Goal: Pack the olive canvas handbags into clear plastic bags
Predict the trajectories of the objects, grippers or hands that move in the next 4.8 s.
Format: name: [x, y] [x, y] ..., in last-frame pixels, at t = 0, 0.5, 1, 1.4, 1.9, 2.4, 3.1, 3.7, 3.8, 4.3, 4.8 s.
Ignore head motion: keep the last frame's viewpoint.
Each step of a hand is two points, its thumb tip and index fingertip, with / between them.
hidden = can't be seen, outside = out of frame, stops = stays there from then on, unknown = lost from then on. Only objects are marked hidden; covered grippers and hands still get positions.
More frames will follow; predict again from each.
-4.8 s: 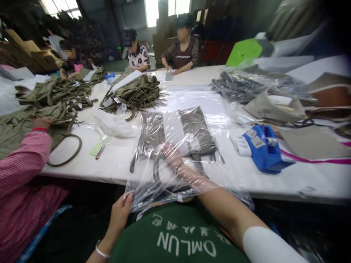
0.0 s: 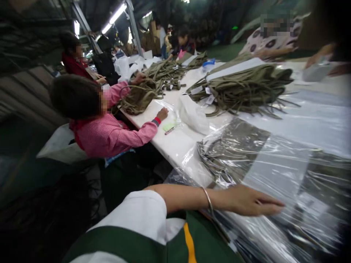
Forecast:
olive canvas handbag: [277, 172] [277, 172] [277, 172] [277, 172] [277, 172] [277, 172] [277, 172] [263, 170] stops
clear plastic bag: [263, 190] [263, 190] [263, 190] [263, 190] [263, 190] [263, 190] [263, 190] [248, 190] [247, 189] stops
white label backing sheet: hidden [247, 194] [260, 212] [274, 225] outside outside stops
small barcode sticker: hidden hidden hidden [301, 236] [344, 232] outside [287, 202] [246, 131] [244, 131] [239, 132] [239, 133]
left hand: [280, 209]/[284, 204] [254, 199]/[247, 203] [264, 223]/[273, 220] [275, 225]/[279, 227] [307, 214]/[291, 208] [322, 250]/[326, 260] [273, 193]/[266, 195] [232, 142]/[233, 134] [231, 142]/[233, 133] [228, 141]/[234, 133] [228, 143]/[234, 135]

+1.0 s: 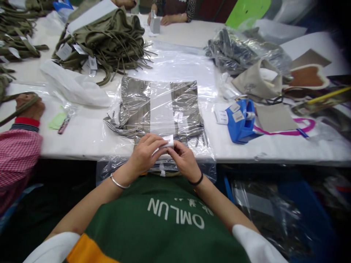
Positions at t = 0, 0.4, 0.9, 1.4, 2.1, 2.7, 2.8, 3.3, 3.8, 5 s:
olive canvas handbag: [160, 110] [160, 110] [160, 110] [160, 110] [160, 110] [162, 112] [162, 113] [163, 113] [163, 113] [165, 115]
white label backing sheet: [167, 142] [174, 144] [224, 120] stops
small barcode sticker: hidden [174, 145] [179, 127] [191, 141] [166, 130] [139, 89] [139, 90] [138, 92] [138, 93] hidden
left hand: [165, 150]/[168, 144] [169, 146]/[171, 145] [177, 127]/[173, 129] [186, 141]/[188, 145] [163, 126]/[162, 130] [136, 102]/[135, 94] [136, 102]/[134, 94] [134, 103]/[135, 93] [135, 104]/[137, 95] [129, 117]/[125, 108]
right hand: [167, 149]/[166, 150] [175, 149]/[175, 153] [229, 124]/[228, 121] [193, 138]/[187, 136] [170, 127]/[170, 132] [142, 87]/[141, 92] [141, 88]/[141, 93] [140, 91]/[140, 94] [141, 94]/[140, 94] [136, 100]/[137, 92]

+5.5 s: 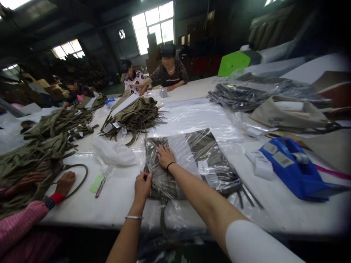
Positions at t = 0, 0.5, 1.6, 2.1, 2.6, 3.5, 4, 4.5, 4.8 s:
olive canvas handbag: [185, 164] [182, 161] hidden [181, 166] [178, 165] [180, 168] [181, 165] stops
clear plastic bag: [189, 183] [189, 179] [182, 189] [187, 179] [184, 179] [183, 184] [186, 182] [185, 183] [183, 181]
left hand: [150, 174]/[150, 175] [151, 182]/[147, 181] [159, 225]/[161, 223] [144, 181]/[149, 178] [145, 190]/[147, 186] [139, 184]/[142, 180] [146, 179]/[148, 170] [156, 165]/[158, 159] [156, 168]/[157, 161]
right hand: [158, 154]/[157, 148] [155, 171]/[151, 169] unknown

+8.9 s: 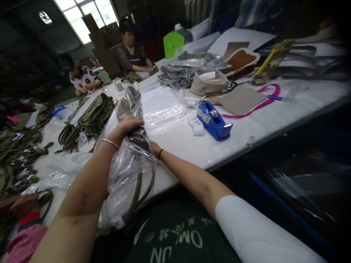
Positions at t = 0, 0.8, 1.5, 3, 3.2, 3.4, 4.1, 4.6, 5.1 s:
olive canvas handbag: [133, 131] [133, 146] [133, 148] hidden [137, 144] [137, 145] [137, 144] [136, 144] [136, 135]
clear plastic bag: [129, 153] [144, 161] [143, 165] [147, 159] [149, 158] [148, 157] [150, 163] [141, 163] [142, 151]
left hand: [145, 121]/[141, 125] [111, 174]/[110, 176] [165, 201]/[165, 183] unknown
right hand: [144, 140]/[141, 141] [170, 143]/[172, 142] [188, 187]/[179, 172] [210, 176]/[200, 171] [205, 169]/[202, 157] [206, 166]/[203, 159] [221, 168]/[217, 159] [166, 165]/[159, 153] [149, 159]/[145, 150]

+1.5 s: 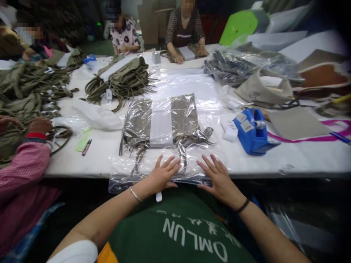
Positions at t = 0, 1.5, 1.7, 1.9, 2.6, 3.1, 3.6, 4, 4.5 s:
olive canvas handbag: [161, 123] hidden [163, 121] [162, 123] [163, 121] [162, 121] [165, 112] stops
clear plastic bag: [163, 142] [178, 137] [173, 138] [169, 138] [170, 144] [164, 140] [167, 130] stops
right hand: [202, 180]/[198, 164] [240, 181]/[231, 172] [234, 172]/[235, 160] [231, 170]/[227, 162] [243, 179]/[241, 169] [189, 152]/[189, 137] [171, 140]/[170, 130] [165, 176]/[158, 173] [171, 154]/[165, 149]

